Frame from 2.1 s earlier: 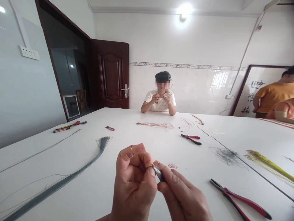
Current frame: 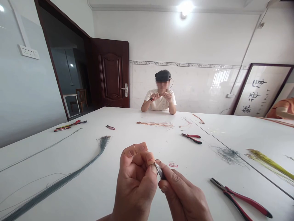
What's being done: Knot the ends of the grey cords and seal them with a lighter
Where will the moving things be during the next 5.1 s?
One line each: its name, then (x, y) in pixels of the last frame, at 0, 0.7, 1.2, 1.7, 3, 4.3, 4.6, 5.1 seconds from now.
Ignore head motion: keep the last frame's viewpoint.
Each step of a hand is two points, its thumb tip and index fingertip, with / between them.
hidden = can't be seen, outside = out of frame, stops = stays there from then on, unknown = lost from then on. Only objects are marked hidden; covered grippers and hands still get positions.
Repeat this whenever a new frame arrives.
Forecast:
pink thread snips: (161, 172) (161, 172) (164, 170) (191, 170) (181, 197) (191, 199) stops
yellow cord with hook: (154, 164) (155, 163) (155, 162) (165, 165) (161, 176) (177, 177) (176, 178) (175, 182)
left hand: (155, 161)/(147, 151) (158, 162)/(148, 151) (158, 161)/(149, 149) (167, 166)/(154, 152) (167, 163)/(161, 155) (180, 177)/(166, 161) (180, 177)/(162, 157) (179, 179)/(159, 156)
right hand: (162, 185)/(157, 162) (162, 185)/(157, 163) (168, 177)/(158, 162) (175, 173)/(177, 149) (195, 206)/(179, 197) (183, 171)/(185, 166) (183, 173)/(184, 161) (187, 182)/(182, 159)

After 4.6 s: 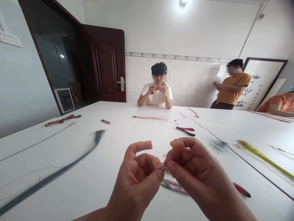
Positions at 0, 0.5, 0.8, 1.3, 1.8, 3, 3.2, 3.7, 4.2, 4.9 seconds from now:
yellow cord with hook: (164, 168) (162, 172) (159, 174) (163, 175) hidden (161, 169) (162, 170) (162, 169) stops
left hand: (167, 167)/(151, 149) (165, 168)/(149, 147) (169, 170)/(148, 147) (163, 172)/(145, 146) (167, 185)/(149, 151) (164, 165)/(149, 147) (168, 168)/(152, 149) (165, 166)/(151, 148) (161, 163)/(149, 147) (162, 166)/(151, 150)
right hand: (170, 162)/(172, 152) (174, 171)/(168, 149) (171, 184)/(152, 165) (181, 175)/(167, 156) (172, 183)/(152, 175) (172, 175)/(166, 149) (173, 177)/(163, 151) (173, 174)/(164, 144) (173, 172)/(166, 145) (173, 171)/(166, 143)

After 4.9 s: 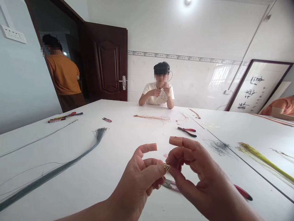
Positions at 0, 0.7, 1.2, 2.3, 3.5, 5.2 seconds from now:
yellow cord with hook: (165, 165) (159, 155) (160, 156) (162, 159) (162, 164) (101, 110)
left hand: (167, 164)/(154, 148) (160, 152)/(147, 140) (160, 152)/(149, 143) (163, 157)/(152, 146) (160, 159)/(157, 145) (101, 108)/(86, 100)
right hand: (177, 169)/(171, 142) (167, 158)/(163, 153) (167, 158)/(167, 143) (171, 158)/(168, 143) (171, 162)/(170, 134) unknown

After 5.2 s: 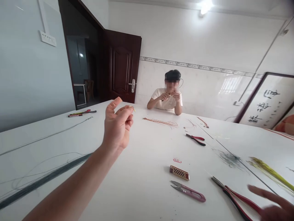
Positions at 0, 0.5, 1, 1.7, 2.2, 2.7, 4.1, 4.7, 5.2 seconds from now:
yellow cord with hook: (133, 110) (145, 116) outside hidden hidden hidden hidden hidden hidden
left hand: (135, 109)/(122, 101) (145, 116)/(134, 97) outside unknown

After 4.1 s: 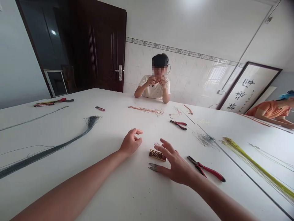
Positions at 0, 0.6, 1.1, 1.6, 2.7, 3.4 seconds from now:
bundle of grey cords: (46, 153) (46, 153) (46, 153) (46, 153) outside outside
left hand: (143, 136)/(142, 134) (141, 134)/(140, 132) (132, 126)/(132, 126) (127, 124)/(128, 124) (102, 140)/(101, 135) outside/(85, 193)
right hand: (159, 168)/(154, 149) (145, 219)/(134, 190) (120, 196)/(117, 164) (117, 184)/(116, 164) (125, 180)/(115, 176) (129, 175)/(121, 171)

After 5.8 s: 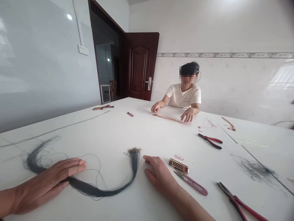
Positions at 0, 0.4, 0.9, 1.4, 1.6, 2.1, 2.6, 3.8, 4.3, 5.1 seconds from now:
bundle of grey cords: hidden (76, 186) (79, 187) (68, 192) (41, 193) stops
single grey cord: hidden hidden hidden hidden hidden hidden hidden (141, 147) (149, 151) hidden
right hand: (148, 171)/(143, 159) (148, 172)/(143, 160) (149, 171)/(145, 161) (149, 171)/(145, 161) (150, 170)/(146, 160) (152, 166)/(148, 157) (152, 160)/(151, 156) (141, 143)/(144, 141) (162, 128)/(165, 126) unknown

